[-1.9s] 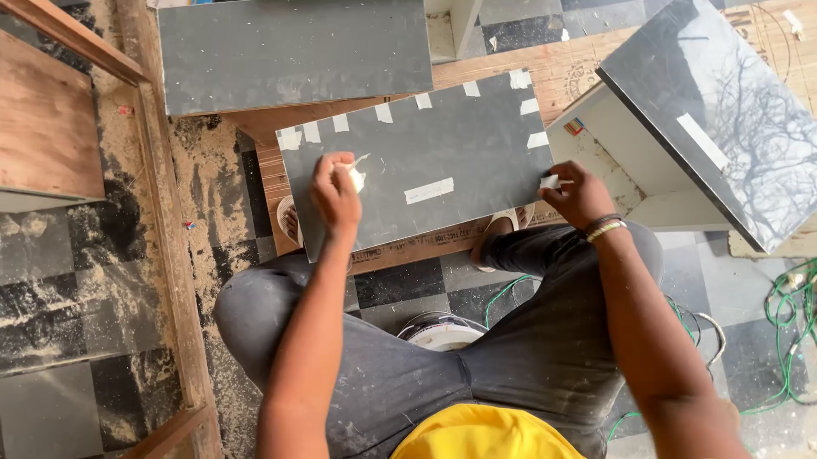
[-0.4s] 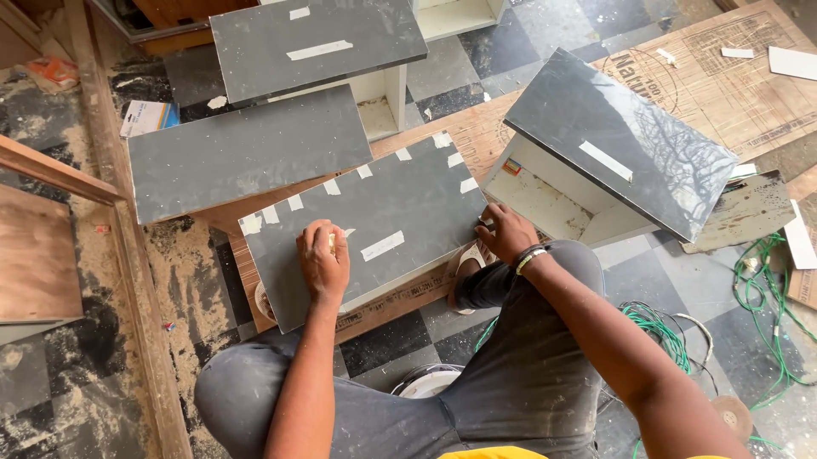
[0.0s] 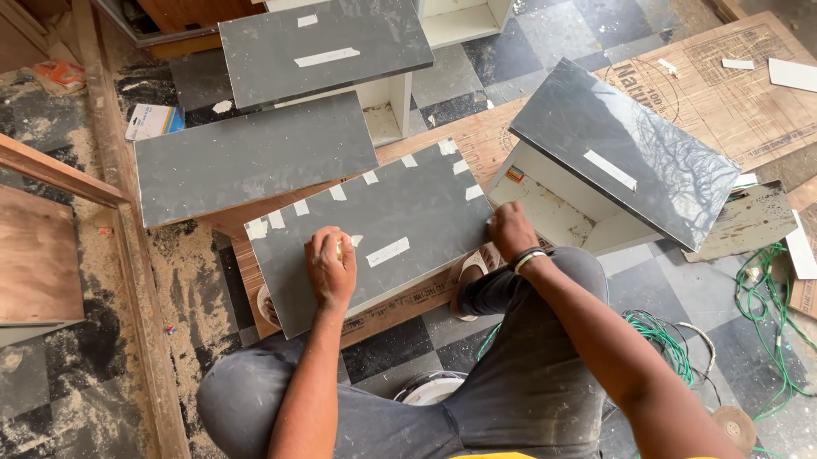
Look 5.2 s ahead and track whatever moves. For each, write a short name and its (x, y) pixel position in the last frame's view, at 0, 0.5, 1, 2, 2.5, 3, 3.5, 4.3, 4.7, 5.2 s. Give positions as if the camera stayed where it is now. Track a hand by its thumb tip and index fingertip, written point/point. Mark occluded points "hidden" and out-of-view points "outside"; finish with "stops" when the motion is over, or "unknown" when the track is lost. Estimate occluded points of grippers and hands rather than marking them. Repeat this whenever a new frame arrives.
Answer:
crumpled ball of masking tape: (341, 247) (341, 252) (334, 254) (397, 281) (396, 266) (400, 282) (389, 273) (343, 259) (346, 252) (344, 249)
strip of masking tape: (493, 220) (496, 208) (467, 223) (393, 261) hidden hidden hidden hidden hidden hidden
left hand: (347, 237)/(344, 239) (348, 241)/(343, 242) (342, 242)/(340, 242) (395, 257)/(407, 248) (385, 256)/(387, 237) (405, 267)/(401, 249) (369, 250)/(389, 241) (335, 237)/(343, 239) (345, 235)/(345, 238) (347, 237)/(345, 239)
right hand: (493, 219)/(496, 215) (502, 210)/(500, 212) (494, 219)/(496, 231) (397, 268)/(395, 255) (388, 279)/(382, 252) (405, 245)/(398, 250) (384, 301)/(381, 248) (451, 223)/(449, 207) (478, 196)/(476, 181) (465, 206)/(467, 203)

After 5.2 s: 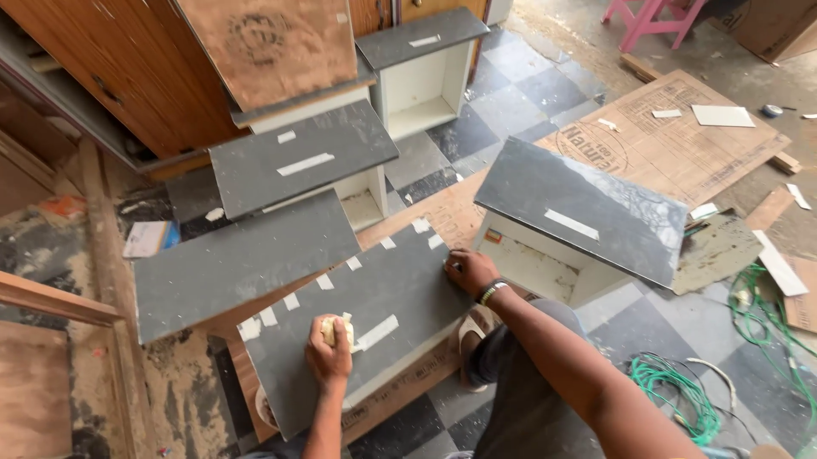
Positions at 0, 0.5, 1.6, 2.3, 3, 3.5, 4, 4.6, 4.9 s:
crumpled ball of masking tape: (337, 331) (336, 338) (336, 337) (330, 335) (360, 346) (356, 349) (367, 328) (357, 327) (355, 327)
strip of masking tape: (456, 264) (452, 262) hidden hidden (377, 320) (365, 331) hidden hidden hidden
left hand: (339, 319)/(337, 321) (341, 327)/(335, 326) (341, 327)/(336, 325) (336, 323)/(331, 323) (375, 339)/(352, 323) (377, 343)/(354, 323) (367, 338)/(365, 319) (364, 326)/(346, 307) (365, 325)/(350, 317)
right hand: (448, 271)/(449, 267) (450, 258)/(453, 258) (455, 245)/(461, 257) (465, 245)/(471, 245) (374, 315)/(379, 312) (358, 339)/(362, 333) (378, 337)/(369, 317) (406, 271)/(401, 265) (436, 229)/(438, 220)

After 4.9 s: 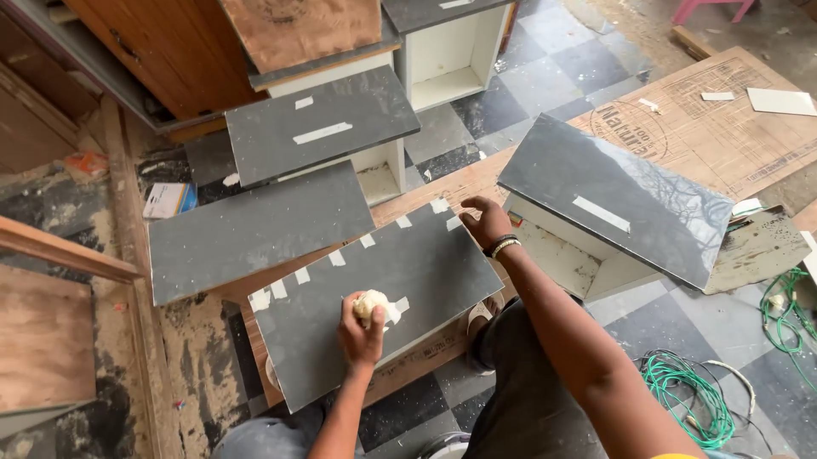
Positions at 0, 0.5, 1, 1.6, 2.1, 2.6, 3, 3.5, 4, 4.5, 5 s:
crumpled ball of masking tape: (370, 306) (373, 306) (377, 312) (379, 311) (381, 312) (381, 308) (383, 308) (407, 323) (374, 313) (382, 309) (411, 317)
strip of masking tape: (453, 223) (458, 227) (457, 226) hidden hidden (463, 217) (449, 234) (428, 263) (399, 305) hidden hidden
left hand: (380, 305)/(366, 295) (388, 305)/(369, 296) (396, 313)/(367, 299) (396, 313)/(367, 300) (402, 315)/(371, 299) (402, 312)/(371, 297) (403, 313)/(373, 296) (416, 335)/(397, 294) (389, 327)/(367, 296) (364, 314)/(360, 285) (405, 318)/(385, 292)
right hand: (461, 212)/(464, 203) (455, 230)/(459, 229) (453, 227)/(460, 229) (451, 224)/(457, 223) (467, 206)/(469, 224) (452, 225)/(461, 229) (461, 228)/(466, 239) (428, 257)/(426, 251) (382, 323)/(378, 298) (386, 326)/(370, 292) (411, 329)/(397, 302)

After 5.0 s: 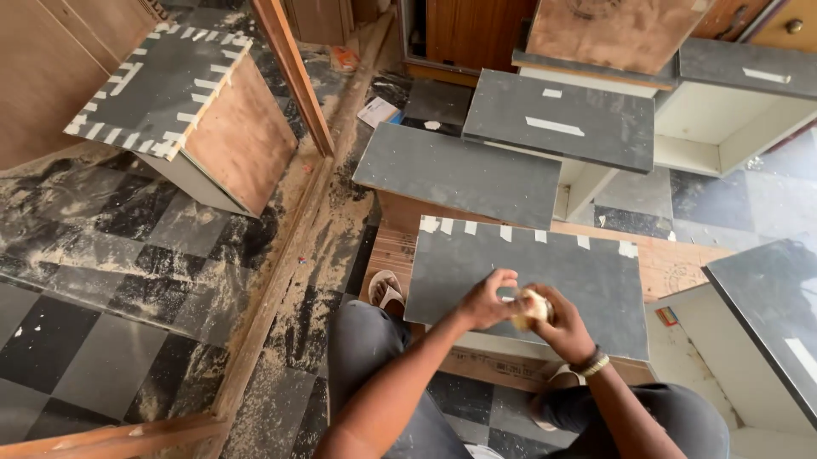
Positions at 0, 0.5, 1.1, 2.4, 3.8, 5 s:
crumpled ball of masking tape: (531, 309) (498, 277) (483, 270) (482, 285) stops
wide piece of masking tape: (628, 250) (628, 250) (625, 255) (617, 236) hidden hidden
left hand: (529, 305)/(512, 274) (493, 256)/(504, 265) (474, 238)/(489, 259) (497, 279)/(490, 273) (497, 279)/(490, 274) (483, 258)/(487, 254)
right hand: (528, 318)/(528, 288) (556, 275)/(568, 252) (624, 258)/(621, 258) (613, 232)/(616, 234) (587, 272)/(587, 284) (509, 298)/(502, 267)

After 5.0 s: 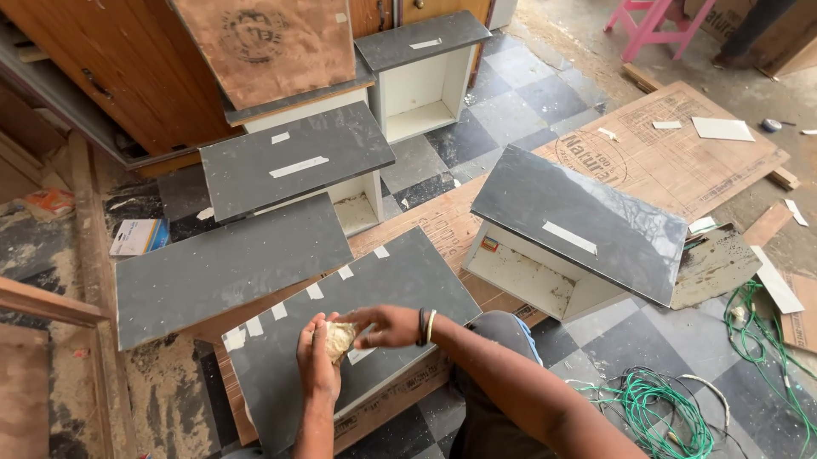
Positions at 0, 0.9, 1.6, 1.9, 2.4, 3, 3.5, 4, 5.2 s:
left hand: (319, 322)/(325, 312) (349, 333)/(345, 335) (357, 326)/(352, 329) (359, 326)/(353, 328) (358, 326)/(353, 327) (358, 325)/(352, 328) (358, 325)/(352, 326) stops
right hand: (355, 347)/(335, 323) (415, 226)/(420, 232) (419, 228)/(417, 228) (419, 229)/(417, 230) (416, 230)/(418, 232) (416, 232)/(422, 235) (416, 235)/(423, 238) (418, 221)/(422, 227) (403, 225)/(407, 238)

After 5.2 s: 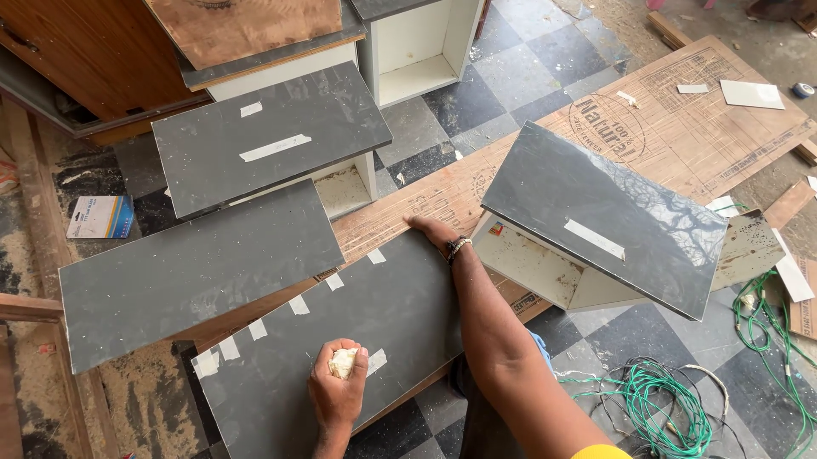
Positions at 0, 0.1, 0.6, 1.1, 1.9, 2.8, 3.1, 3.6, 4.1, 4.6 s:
crumpled ball of masking tape: (342, 362) (342, 361) (344, 360) (343, 359) (343, 359) (305, 377) (277, 376) (314, 371) stops
left hand: (362, 347)/(352, 347) (361, 348)/(352, 347) (364, 346)/(354, 345) (364, 344)/(353, 343) (364, 345)/(350, 343) (291, 356)/(305, 352) (292, 358)/(283, 360) (338, 372)/(324, 362) (337, 368)/(322, 358) (334, 367)/(320, 357)
right hand: (403, 220)/(407, 232) (407, 215)/(412, 226) (402, 214)/(404, 230) (426, 236)/(419, 247) (460, 218)/(454, 226) (334, 407)/(313, 361) (361, 364)/(346, 329) (394, 251)/(389, 227) (381, 251)/(386, 250) (380, 249)/(386, 248)

